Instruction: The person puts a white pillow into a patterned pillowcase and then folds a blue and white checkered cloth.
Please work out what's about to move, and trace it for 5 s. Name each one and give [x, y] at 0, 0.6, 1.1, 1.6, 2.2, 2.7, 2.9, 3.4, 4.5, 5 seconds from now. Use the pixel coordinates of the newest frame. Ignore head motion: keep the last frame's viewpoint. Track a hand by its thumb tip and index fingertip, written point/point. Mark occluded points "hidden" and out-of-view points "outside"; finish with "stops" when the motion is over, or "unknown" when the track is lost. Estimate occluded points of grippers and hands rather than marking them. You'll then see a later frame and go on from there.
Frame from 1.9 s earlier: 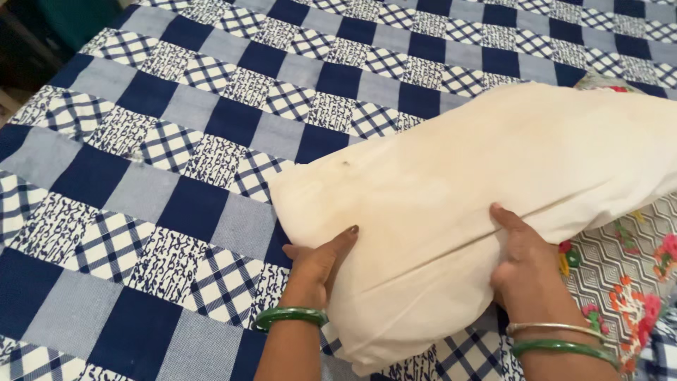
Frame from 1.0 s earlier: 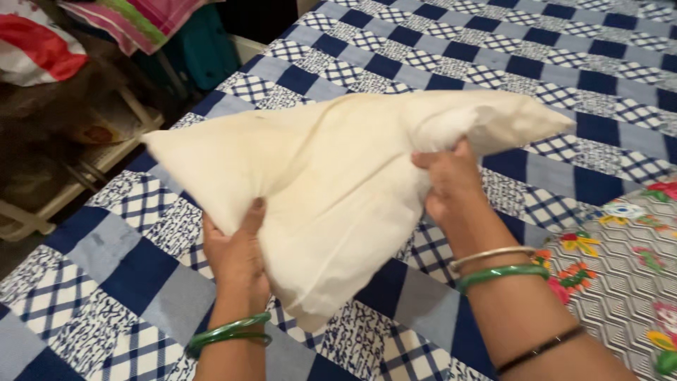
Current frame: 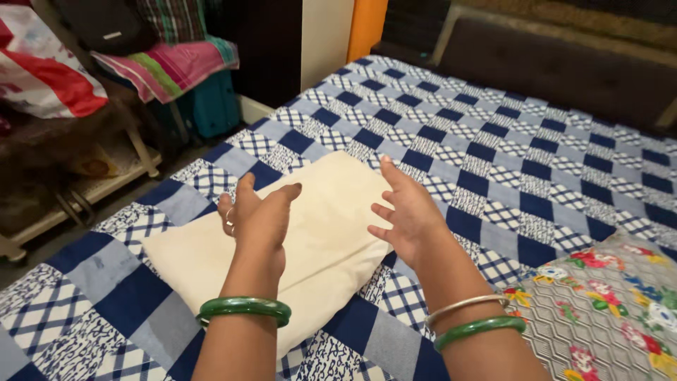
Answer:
left hand: [299, 189]/[249, 176] [306, 175]/[260, 153] outside/[606, 293] outside outside outside outside outside outside unknown
right hand: [384, 158]/[388, 173] [574, 152]/[508, 156] outside unknown

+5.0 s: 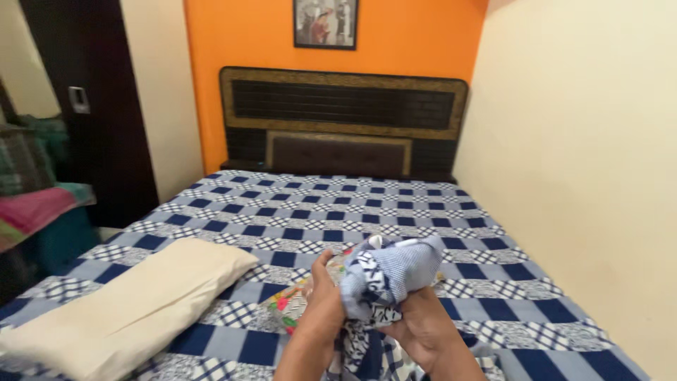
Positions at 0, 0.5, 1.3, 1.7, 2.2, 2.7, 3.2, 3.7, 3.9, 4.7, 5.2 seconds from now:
blue and white checkered cloth: [386, 280] [292, 282] outside outside outside outside outside outside outside hidden hidden
white shorts with black print: hidden hidden hidden [425, 355] [421, 360] [421, 364] [401, 318] [315, 314] [267, 348] outside outside
left hand: [356, 272]/[327, 254] [240, 278]/[239, 265] [345, 315]/[331, 300] [422, 333]/[412, 331] [416, 337]/[424, 352] [417, 354]/[412, 335] [372, 314]/[359, 319] [293, 351]/[270, 318] [239, 375]/[260, 341] outside unknown
right hand: [386, 279]/[381, 267] [264, 292]/[277, 268] [370, 321]/[374, 315] [433, 345]/[433, 338] [415, 365]/[416, 353] [429, 352]/[424, 350] [421, 275]/[408, 270] [338, 247]/[323, 236] [284, 262]/[272, 252] outside outside

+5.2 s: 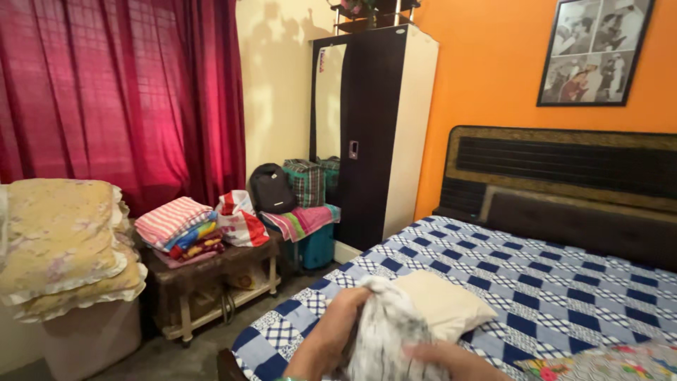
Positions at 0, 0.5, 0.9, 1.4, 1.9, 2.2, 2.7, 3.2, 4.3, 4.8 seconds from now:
white shorts with black print: [386, 333] [290, 304] [203, 318] [179, 263] [163, 199] [158, 181] [165, 189] [186, 186] [165, 174] [165, 174]
left hand: [375, 291]/[402, 300] [284, 325]/[283, 306] [186, 287]/[178, 282] [152, 248]/[147, 247] [158, 188]/[149, 194] [151, 163]/[149, 166] [161, 169]/[160, 172] [179, 179]/[169, 174] [174, 154]/[181, 164] [173, 145]/[185, 154]
right hand: [423, 322]/[405, 318] [295, 331]/[304, 312] [242, 302]/[263, 295] [205, 238]/[222, 232] [160, 218]/[158, 209] [162, 188]/[170, 182] [173, 190]/[182, 184] [188, 176]/[189, 180] [224, 159]/[229, 165] [221, 151]/[232, 161]

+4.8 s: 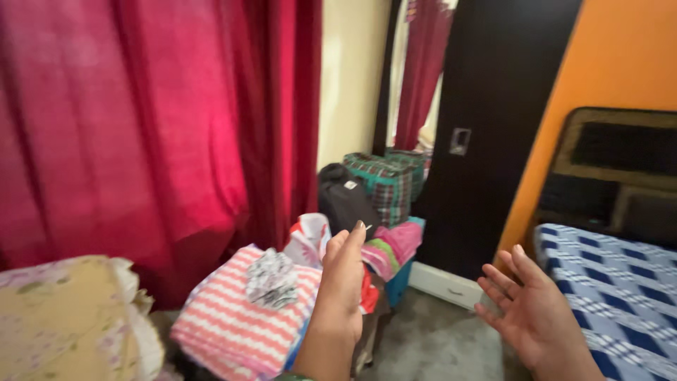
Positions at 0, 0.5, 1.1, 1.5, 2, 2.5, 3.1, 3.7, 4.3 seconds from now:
left hand: [359, 226]/[358, 231] [599, 293]/[532, 272] outside outside unknown
right hand: [518, 248]/[498, 256] outside unknown

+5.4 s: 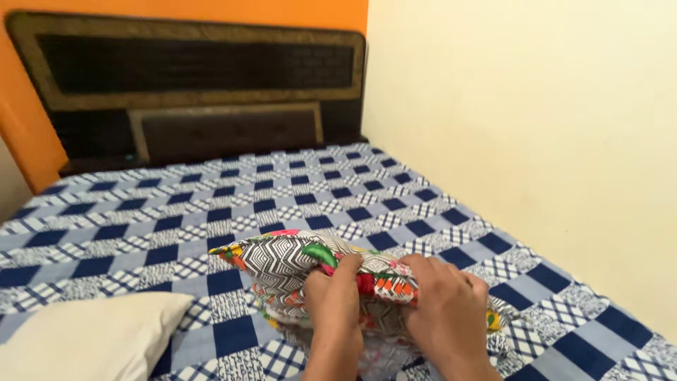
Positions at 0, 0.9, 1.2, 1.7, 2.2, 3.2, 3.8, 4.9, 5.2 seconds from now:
floral zigzag pillowcase: [360, 286] [189, 254] [200, 236] [200, 267] [173, 293] [133, 310] [136, 304] [134, 292] [139, 288]
white pillow: hidden outside outside [270, 363] [351, 319] [358, 316] [349, 305] [317, 321] [395, 287]
left hand: [353, 256]/[356, 266] [273, 185]/[264, 227] [356, 249]/[323, 191] [402, 284]/[393, 204] [337, 249]/[333, 247] [334, 263]/[339, 260] [333, 280]/[337, 251] [230, 245]/[234, 244] [249, 247]/[239, 216]
right hand: [413, 306]/[401, 262] [371, 259]/[367, 197] [368, 229]/[366, 184] [394, 247]/[399, 206] [378, 304]/[405, 206] [400, 275]/[380, 243] [384, 248]/[375, 240] [328, 241]/[324, 222] [263, 345]/[268, 241]

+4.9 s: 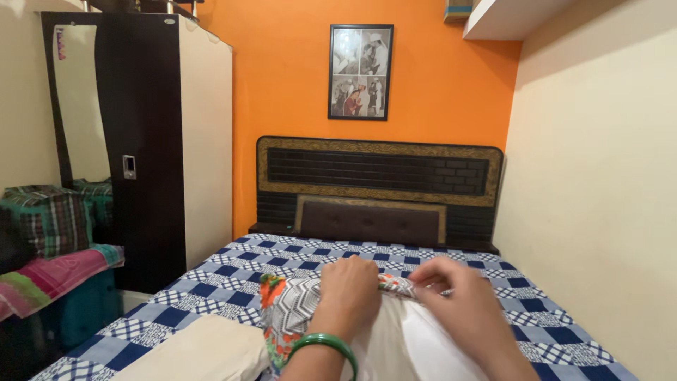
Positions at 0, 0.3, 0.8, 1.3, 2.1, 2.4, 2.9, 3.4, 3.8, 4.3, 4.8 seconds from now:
floral zigzag pillowcase: [296, 307] [298, 305] [299, 293] [383, 269] [401, 273] [405, 278] [341, 372] outside hidden hidden hidden
white pillow: [407, 344] [461, 339] [386, 324] [413, 326] [414, 332] [419, 334] [428, 335] [425, 340] [436, 342] [430, 317] [455, 320]
left hand: [365, 286]/[366, 287] [375, 289]/[373, 270] [369, 280]/[368, 272] [359, 278]/[351, 262] [373, 284]/[360, 282] [386, 283]/[376, 294] [369, 306]/[370, 317] [327, 370]/[313, 365] [432, 320]/[401, 260] [394, 319]/[372, 282] [393, 320]/[365, 287]
right hand: [421, 293]/[420, 283] [374, 347]/[386, 288] [386, 335]/[402, 308] [432, 307]/[456, 307] [403, 310]/[448, 276] [421, 316]/[446, 299] [448, 316]/[466, 312] [453, 312]/[474, 309] [439, 308]/[458, 299] [467, 333]/[481, 308] [518, 337]/[543, 321]

